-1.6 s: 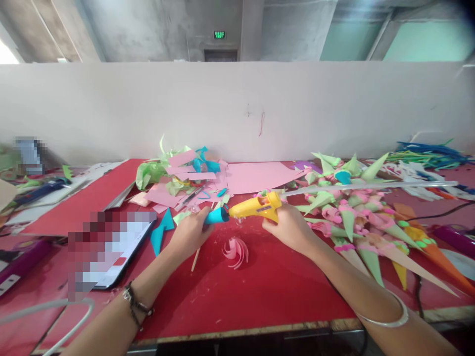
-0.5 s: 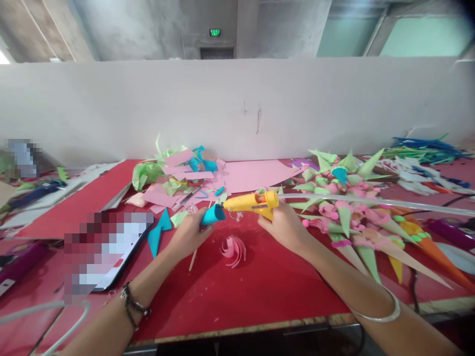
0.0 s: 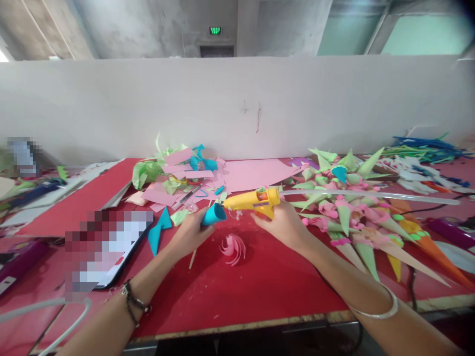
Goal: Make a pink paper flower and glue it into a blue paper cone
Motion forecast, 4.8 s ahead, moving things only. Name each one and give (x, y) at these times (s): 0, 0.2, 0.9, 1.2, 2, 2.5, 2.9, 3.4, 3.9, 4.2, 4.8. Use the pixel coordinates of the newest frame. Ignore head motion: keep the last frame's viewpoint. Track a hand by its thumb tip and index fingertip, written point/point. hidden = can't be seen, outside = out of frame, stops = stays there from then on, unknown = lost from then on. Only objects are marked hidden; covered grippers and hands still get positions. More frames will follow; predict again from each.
yellow hot glue gun: (255, 200) (255, 200) (253, 203) (252, 206) (251, 208) (252, 206) (252, 207) (256, 204) (262, 192) (261, 197) (264, 199)
blue paper cone: (213, 215) (213, 215) (213, 217) (212, 222) (208, 215) (205, 216) (206, 215) (206, 213) (200, 204) (201, 205) (204, 207)
left hand: (209, 226)/(208, 227) (210, 226)/(209, 228) (214, 225)/(215, 224) (215, 227)/(216, 221) (206, 217)/(207, 212) (204, 216)/(205, 209) (202, 214)/(204, 209) (202, 213)/(202, 208) (198, 212)/(198, 202) (201, 213)/(200, 204) (204, 215)/(201, 200)
right hand: (256, 213)/(254, 205) (255, 213)/(254, 207) (259, 218)/(252, 216) (259, 222)/(254, 220) (249, 223)/(246, 210) (249, 227)/(248, 220) (258, 227)/(261, 227) (263, 217)/(262, 217) (266, 204)/(263, 197) (265, 205)/(264, 203) (246, 233)/(242, 230)

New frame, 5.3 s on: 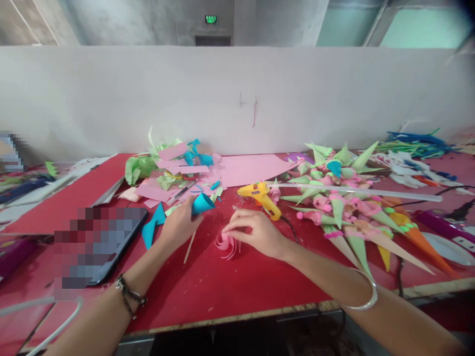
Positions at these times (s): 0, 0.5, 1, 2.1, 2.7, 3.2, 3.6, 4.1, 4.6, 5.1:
blue paper cone: (201, 205) (201, 205) (203, 205) (202, 219) stops
pink paper flower: (227, 243) (227, 243) (228, 243) (229, 226) (226, 229) (224, 237) (219, 231) (220, 231) (224, 240) (222, 239)
left hand: (201, 213)/(198, 200) (201, 213)/(198, 201) (201, 215)/(199, 200) (233, 243)/(230, 205) (231, 236)/(233, 220) (235, 248)/(234, 227) (229, 237)/(228, 223) (227, 236)/(226, 222) (233, 247)/(228, 238) (231, 245)/(227, 239)
right hand: (229, 233)/(223, 234) (230, 231)/(225, 234) (230, 233)/(227, 237) (241, 214)/(240, 216) (240, 222)/(237, 225) (236, 232)/(231, 237) (234, 238)/(230, 225) (231, 239)/(227, 224) (222, 254)/(219, 237) (225, 252)/(219, 234)

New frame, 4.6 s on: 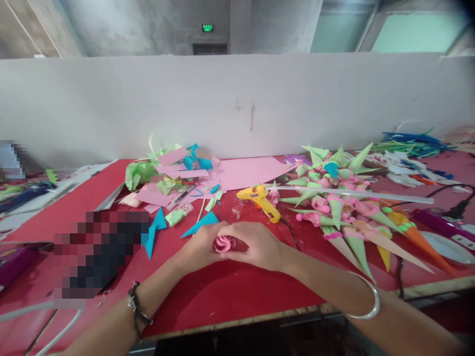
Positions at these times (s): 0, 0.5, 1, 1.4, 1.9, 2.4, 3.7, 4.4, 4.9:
pink paper flower: (224, 243) (223, 242) (224, 244) (224, 241) (222, 244) (231, 228) (235, 229) (233, 224) (235, 233)
left hand: (233, 251)/(228, 242) (231, 249)/(227, 242) (233, 255)/(232, 248) (235, 250)/(233, 240) (232, 260)/(234, 250) (231, 241)/(238, 226) (226, 223)/(231, 237) (228, 228)/(232, 216) (230, 228)/(235, 228)
right hand: (223, 258)/(219, 241) (226, 256)/(219, 238) (228, 248)/(221, 242) (232, 250)/(218, 239) (233, 255)/(214, 251) (231, 244)/(226, 226) (229, 242)/(222, 225) (229, 244)/(224, 214) (229, 249)/(220, 227)

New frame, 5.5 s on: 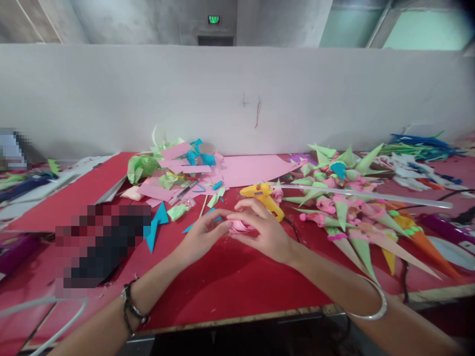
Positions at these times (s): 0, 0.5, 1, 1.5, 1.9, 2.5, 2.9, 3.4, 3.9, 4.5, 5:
left hand: (232, 222)/(236, 217) (237, 234)/(237, 214) (235, 227)/(236, 221) (234, 226)/(236, 225) (231, 220)/(233, 225) (232, 222)/(232, 220) (232, 222)/(231, 220) (232, 230)/(234, 218) (236, 235)/(234, 214) (232, 223)/(233, 230) (233, 223)/(235, 238)

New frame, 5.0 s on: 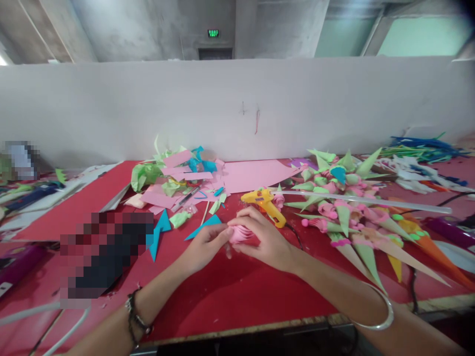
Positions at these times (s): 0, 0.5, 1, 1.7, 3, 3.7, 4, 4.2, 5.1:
blue paper cone: (206, 224) (206, 224) (206, 224) (206, 224) (206, 224) (206, 224) (206, 224) (206, 224) (218, 223)
pink paper flower: (240, 234) (241, 231) (238, 231) (239, 233) (237, 232) (240, 234) (241, 233) (244, 228) (245, 226)
left hand: (235, 230)/(237, 245) (238, 235)/(237, 226) (238, 235)/(234, 230) (237, 234)/(236, 226) (237, 236)/(234, 234) (233, 231)/(231, 234) (233, 230)/(232, 236) (223, 223)/(222, 217) (216, 229)/(218, 223)
right hand: (235, 246)/(229, 228) (236, 241)/(230, 228) (235, 245)/(227, 224) (236, 242)/(230, 230) (237, 242)/(226, 231) (237, 242)/(231, 236) (237, 240)/(233, 236) (238, 235)/(236, 231) (240, 231)/(237, 226)

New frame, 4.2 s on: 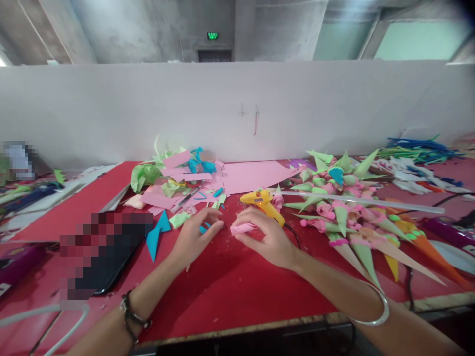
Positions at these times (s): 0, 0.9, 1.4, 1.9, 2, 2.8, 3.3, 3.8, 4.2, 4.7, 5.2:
blue paper cone: (204, 229) (218, 224) (222, 218) (226, 227) (226, 227) (227, 228) (229, 232) (228, 235) (226, 236) (226, 236) (222, 233)
pink paper flower: (243, 228) (244, 226) (250, 217) (247, 223) (247, 222) (246, 227) (246, 227) (246, 230) (244, 234) (242, 236) (240, 231)
left hand: (222, 223)/(221, 218) (216, 229)/(217, 223) (222, 229)/(220, 215) (226, 235)/(229, 222) (226, 235)/(229, 221) (225, 235)/(230, 222) (232, 241)/(236, 226) (233, 244)/(234, 227) (235, 246)/(233, 228) (224, 242)/(234, 225) (227, 242)/(232, 231)
right hand: (237, 235)/(235, 231) (239, 231)/(236, 226) (245, 222)/(242, 216) (243, 228)/(240, 221) (243, 230)/(239, 218) (243, 231)/(239, 232) (241, 244)/(238, 224) (244, 253)/(238, 219) (244, 262)/(232, 222) (240, 264)/(227, 219) (239, 262)/(235, 210)

